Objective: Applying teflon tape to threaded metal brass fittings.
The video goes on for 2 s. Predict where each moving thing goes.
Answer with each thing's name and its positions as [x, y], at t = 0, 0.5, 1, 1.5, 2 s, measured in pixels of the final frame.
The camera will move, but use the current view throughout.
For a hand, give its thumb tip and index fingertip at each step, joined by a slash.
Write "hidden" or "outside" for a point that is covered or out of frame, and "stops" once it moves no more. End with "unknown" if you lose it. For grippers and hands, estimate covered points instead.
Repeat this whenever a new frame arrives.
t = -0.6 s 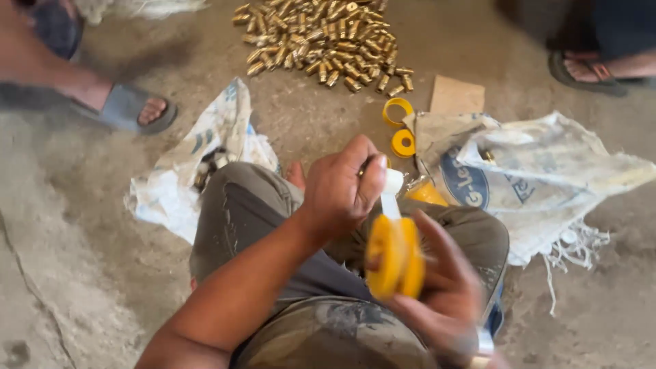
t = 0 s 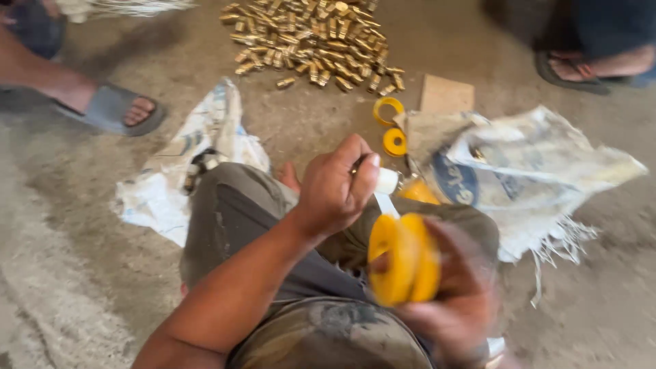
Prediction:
yellow teflon tape spool: [404, 259] [389, 252] [374, 241] [381, 169] hidden
brass fitting with white tape: [379, 178] [362, 175] [354, 171] [371, 192] [342, 224]
left hand: [378, 160]/[371, 164] [361, 158]/[354, 161] [352, 157]/[345, 158] [364, 179]/[362, 179] [344, 233]/[340, 216]
right hand: [408, 298]/[431, 214] [395, 286]/[409, 197] [382, 277]/[394, 193] [368, 209]/[382, 161] [348, 229]/[344, 203]

